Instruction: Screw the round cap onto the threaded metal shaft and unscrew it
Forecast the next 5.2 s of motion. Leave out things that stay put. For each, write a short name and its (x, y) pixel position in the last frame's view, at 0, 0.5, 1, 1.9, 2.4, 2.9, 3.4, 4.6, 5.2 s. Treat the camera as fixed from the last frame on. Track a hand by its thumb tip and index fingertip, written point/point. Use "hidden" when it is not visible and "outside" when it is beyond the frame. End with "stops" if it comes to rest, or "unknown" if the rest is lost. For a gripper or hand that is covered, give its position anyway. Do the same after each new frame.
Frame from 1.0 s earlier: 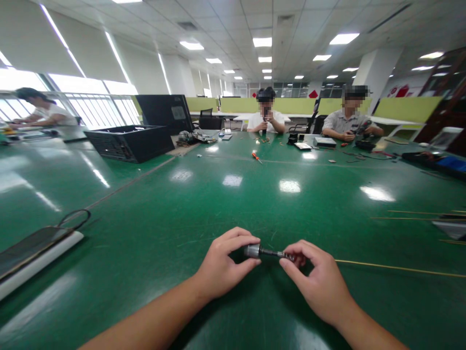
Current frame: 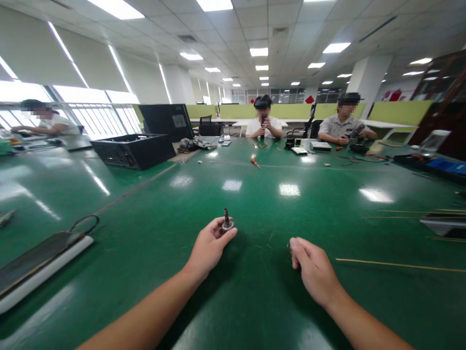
metal shaft with silver cylindrical body: (227, 224) (189, 246) (99, 299) (99, 299) (99, 299) (135, 279) (268, 253) (262, 251) (263, 252)
small dark coil-like metal cap: (289, 246) (280, 276) (266, 325) hidden hidden hidden (283, 256) (281, 261) (281, 261)
right hand: (291, 240)/(295, 265) (280, 250)/(287, 264) (266, 334)/(261, 322) (267, 338)/(257, 309) (267, 345)/(256, 311) (265, 325)/(258, 296) (291, 265)/(281, 239) (279, 266)/(276, 265) (279, 265)/(278, 266)

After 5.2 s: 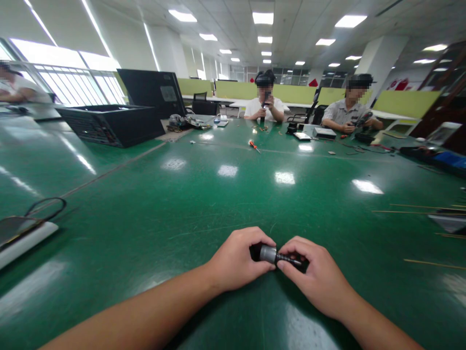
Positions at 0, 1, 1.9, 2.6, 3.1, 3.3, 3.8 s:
small dark coil-like metal cap: (284, 258) (284, 257) (284, 257) (286, 254) (289, 254) (291, 253) (292, 249)
left hand: (274, 266)/(276, 252) (272, 266)/(276, 251) (272, 262)/(275, 248) (272, 260)/(274, 246) (272, 257)/(273, 244) (270, 257)/(273, 244) (270, 257)/(271, 241)
right hand: (282, 263)/(281, 264) (284, 262)/(282, 264) (284, 262)/(284, 263) (284, 259)/(284, 261) (286, 257)/(285, 259) (286, 256)/(286, 258) (288, 251)/(288, 255)

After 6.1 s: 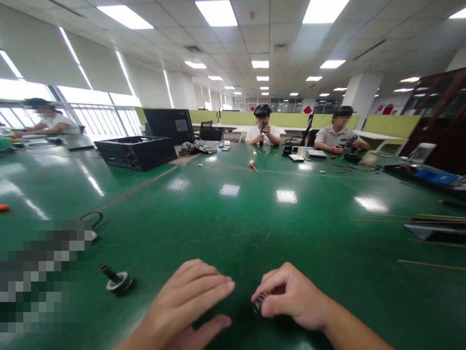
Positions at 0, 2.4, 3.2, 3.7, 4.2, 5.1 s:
metal shaft with silver cylindrical body: (117, 282) (126, 275) (258, 253) stops
small dark coil-like metal cap: (260, 303) hidden (275, 260) stops
left hand: (217, 313)/(231, 292) (141, 278)/(137, 263) (262, 267)/(268, 252) (263, 269)/(268, 253) (264, 268)/(268, 255) (263, 265)/(267, 252)
right hand: (258, 313)/(253, 306) (259, 311)/(248, 271) (271, 267)/(267, 265) (271, 264)/(268, 264) stops

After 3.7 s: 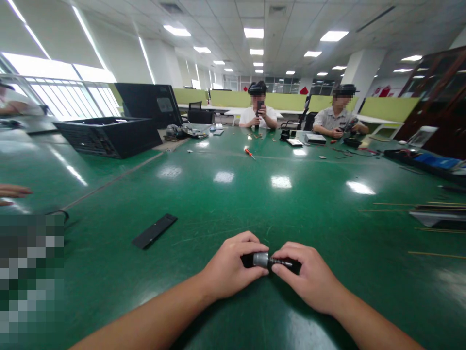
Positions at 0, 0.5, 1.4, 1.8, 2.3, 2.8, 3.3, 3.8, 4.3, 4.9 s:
small dark coil-like metal cap: (279, 262) (279, 261) (280, 259) (281, 259) (284, 258) (284, 257) (284, 256) (285, 255) (285, 254) (289, 255)
left hand: (267, 272)/(272, 254) (267, 272)/(272, 256) (266, 267)/(270, 253) (266, 268)/(269, 253) (264, 267)/(269, 251) (263, 265)/(268, 249) (264, 264)/(268, 247) (263, 264)/(267, 247) (262, 263)/(266, 246) (260, 260)/(265, 244)
right hand: (275, 266)/(271, 265) (277, 266)/(272, 264) (279, 265)/(274, 265) (280, 264)/(276, 264) (283, 263)/(278, 262) (282, 262)/(279, 262) (283, 260)/(279, 260) stops

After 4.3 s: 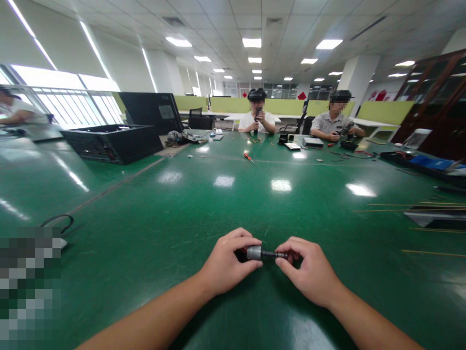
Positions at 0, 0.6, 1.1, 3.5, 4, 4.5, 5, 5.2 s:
metal shaft with silver cylindrical body: (256, 253) (255, 251) (253, 249) (89, 274) (89, 274) (144, 262) (183, 254) (260, 253)
right hand: (280, 260)/(276, 259) (280, 258)/(276, 258) (280, 258)/(277, 259) (256, 300)/(253, 287) (259, 296)/(254, 290) (261, 299)/(254, 291) (264, 290)/(261, 272) (275, 277)/(275, 250)

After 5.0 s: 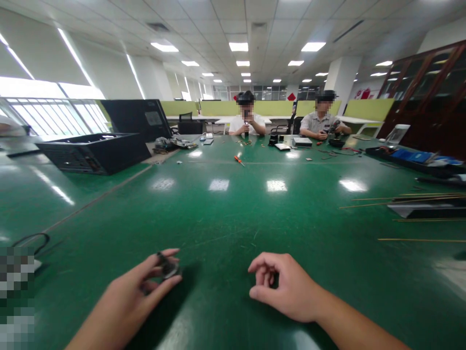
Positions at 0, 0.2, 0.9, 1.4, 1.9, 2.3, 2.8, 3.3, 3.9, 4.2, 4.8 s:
metal shaft with silver cylindrical body: (167, 266) (248, 259) stops
left hand: (194, 278)/(196, 255) (250, 270)/(258, 256) (256, 269)/(261, 256) (258, 270)/(260, 260) (257, 272)/(260, 261) (257, 271)/(260, 262) (256, 272)/(259, 262) stops
right hand: (251, 296)/(250, 278) (263, 282)/(264, 254) (263, 274)/(259, 267) (264, 270)/(260, 267) (264, 272)/(262, 271) (264, 273)/(264, 272) (264, 273)/(264, 272) (264, 273)/(263, 272) stops

